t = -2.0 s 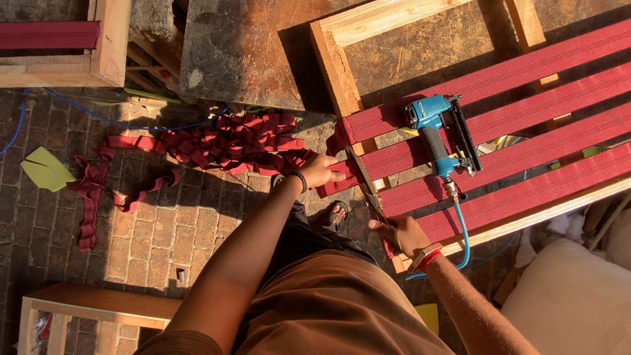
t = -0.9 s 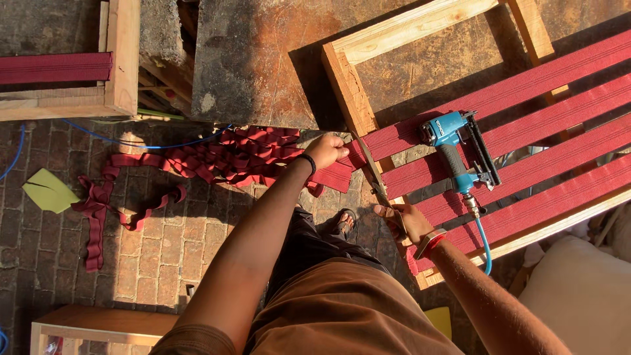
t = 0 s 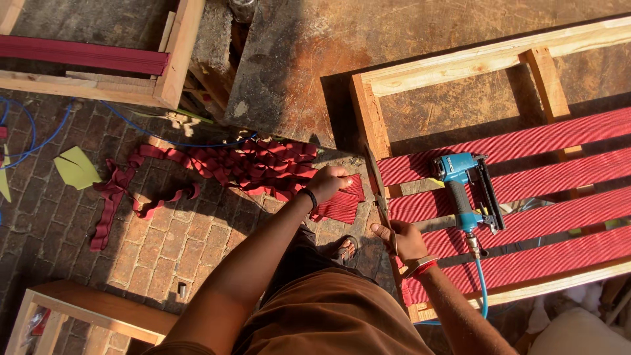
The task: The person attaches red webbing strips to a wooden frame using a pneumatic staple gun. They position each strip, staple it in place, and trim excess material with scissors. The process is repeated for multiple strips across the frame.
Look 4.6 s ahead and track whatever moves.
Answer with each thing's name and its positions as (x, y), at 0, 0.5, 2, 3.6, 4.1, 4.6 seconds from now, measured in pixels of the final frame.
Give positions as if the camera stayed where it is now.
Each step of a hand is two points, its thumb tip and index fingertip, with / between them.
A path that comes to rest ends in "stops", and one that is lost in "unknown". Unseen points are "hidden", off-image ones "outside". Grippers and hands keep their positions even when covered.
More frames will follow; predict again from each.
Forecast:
large metal scissors: (382, 202) (378, 157) hidden hidden (502, 47) (410, 20)
red webbing strip: (338, 205) (362, 177) (381, 64) outside (352, 41) (318, 34)
red webbing strip: (350, 187) (363, 160) (363, 31) outside (342, 52) (300, 44)
left hand: (352, 178)/(346, 184) (354, 134)/(359, 148) (329, 44)/(333, 45) outside (345, 35)/(341, 36) (288, 32)/(298, 22)
right hand: (375, 226)/(381, 235) (350, 208)/(361, 184) outside unknown

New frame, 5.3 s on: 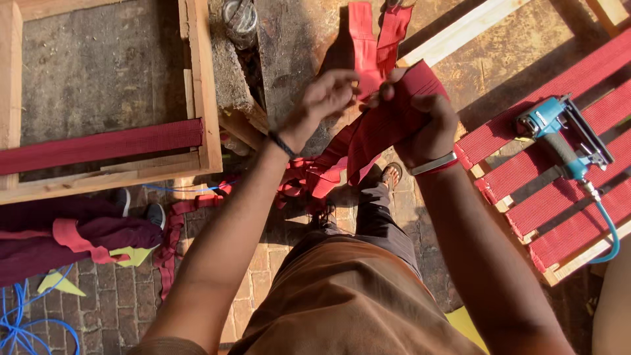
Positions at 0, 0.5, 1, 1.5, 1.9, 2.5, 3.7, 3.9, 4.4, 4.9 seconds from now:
red webbing strip: (380, 123) (412, 104) (487, 88) (506, 134) (447, 149) (450, 134) (429, 156) (504, 130) (620, 71) (540, 47)
red webbing strip: (389, 113) (431, 89) (471, 87) (387, 145) (418, 168) (453, 125) (455, 153) (548, 140) outside (588, 26)
left hand: (348, 96)/(354, 77) (381, 178)/(355, 147) (354, 214)/(333, 202) (193, 233)/(192, 237) (286, 209)/(274, 203) (365, 178)/(358, 140) (323, 73)/(329, 28) outside (581, 36)/outside (567, 45)/(566, 30)
right hand: (416, 103)/(393, 78) (498, 82)/(485, 28) unknown

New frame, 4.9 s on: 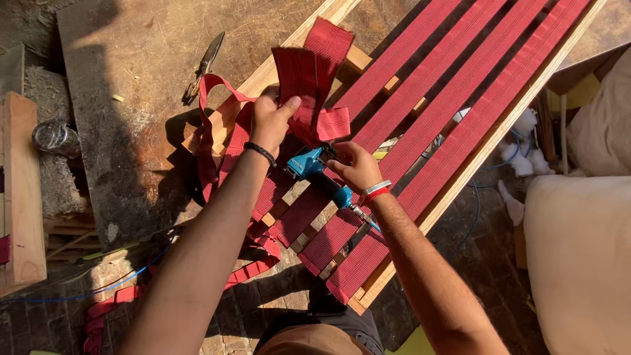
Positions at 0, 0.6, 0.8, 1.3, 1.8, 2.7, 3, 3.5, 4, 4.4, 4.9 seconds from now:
blue pneumatic staple gun: (321, 176) (345, 179) (426, 167) (580, 144) (612, 105) (620, 35) (589, 34) outside (550, 26) (574, 4) (573, 5)
red webbing strip: (301, 104) (265, 121) (314, 112) (352, 101) (286, 121) (286, 121) (286, 121) (318, 77) outside outside outside
red webbing strip: (314, 84) (269, 100) (331, 88) (359, 90) (296, 101) (296, 101) (296, 101) (329, 54) outside outside outside
left hand: (299, 102)/(298, 90) (271, 132)/(265, 127) (324, 107)/(320, 103) (427, 54)/(416, 35) (509, 128)/(485, 86) (405, 172)/(397, 143) (344, 158)/(346, 120) (356, 58)/(341, 49) outside outside outside
right hand: (328, 166)/(336, 145) (351, 197)/(353, 169) (418, 196)/(421, 171) (550, 162)/(559, 164) (581, 127)/(591, 129) (598, 62)/(601, 64) (584, 59)/(580, 52) (613, 20)/(609, 4) (561, 36)/(544, 25) outside outside

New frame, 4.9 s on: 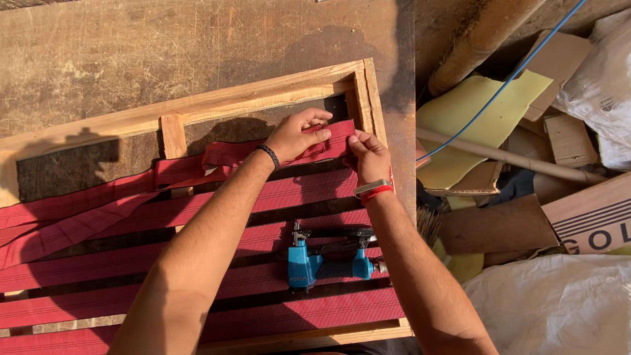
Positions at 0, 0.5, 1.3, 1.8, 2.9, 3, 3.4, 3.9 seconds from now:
blue pneumatic staple gun: (327, 258) (327, 258) (324, 261) (396, 204) (429, 140) (428, 138) (423, 122) (431, 139)
red webbing strip: (168, 189) (183, 210) (200, 191) (202, 195) (194, 196) stops
left hand: (329, 134)/(330, 117) (358, 145)/(357, 140) (385, 130)/(383, 126) (388, 132)/(385, 126) (369, 125)/(370, 117) (369, 125)/(369, 119) (354, 132)/(354, 124) (345, 140)/(343, 132)
right hand: (353, 137)/(352, 132) (364, 149)/(361, 144) (340, 288)/(337, 250) (401, 228)/(398, 206) (441, 161)/(452, 150) (440, 160)/(453, 150) (429, 146)/(453, 137) (440, 162)/(459, 158)

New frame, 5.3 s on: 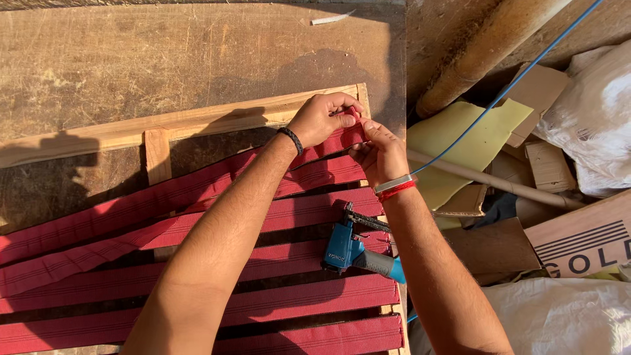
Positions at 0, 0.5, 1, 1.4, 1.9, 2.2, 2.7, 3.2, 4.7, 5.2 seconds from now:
blue pneumatic staple gun: (360, 248) (360, 248) (365, 248) (425, 151) (416, 128) (416, 124) (407, 102) (416, 106) (203, 315) (37, 351)
red webbing strip: (173, 194) (188, 183) (199, 169) (200, 170) (200, 173) (203, 172) (200, 172) (200, 173) (201, 123) (201, 123)
left hand: (354, 121)/(359, 108) (364, 109)/(366, 108) (366, 116)/(367, 117) (373, 121)/(372, 121) (374, 119)/(375, 119) (362, 113)/(371, 108) (349, 104)/(351, 97) (344, 116)/(340, 105) outside outside
right hand: (370, 126)/(361, 121) (364, 192)/(370, 183) (366, 272)/(358, 230) (414, 173)/(427, 158) (420, 149)/(436, 139) (418, 144)/(433, 131) (407, 124)/(420, 114) (409, 127)/(443, 127) (212, 332)/(223, 281) (65, 349)/(71, 305)

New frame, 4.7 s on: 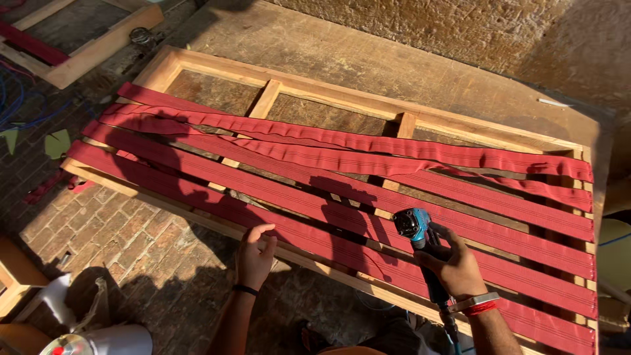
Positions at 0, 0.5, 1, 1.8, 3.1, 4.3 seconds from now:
blue pneumatic staple gun: (422, 239) (295, 201) (250, 169) (304, 221) stops
red webbing strip: (340, 161) (340, 161) (340, 161) (290, 162) (266, 194) (186, 144)
red webbing strip: (355, 142) (355, 142) (355, 142) (274, 131) (267, 170) (232, 115)
left hand: (273, 240)/(271, 228) (164, 269)/(163, 261) (122, 204)/(121, 197) (146, 141)/(151, 131) (160, 210)/(165, 205) (181, 143)/(188, 157)
right hand: (419, 256)/(433, 227) (299, 213)/(311, 189) (254, 188)/(266, 167) (204, 244)/(230, 259) (181, 197)/(203, 212) (137, 140)/(125, 139)

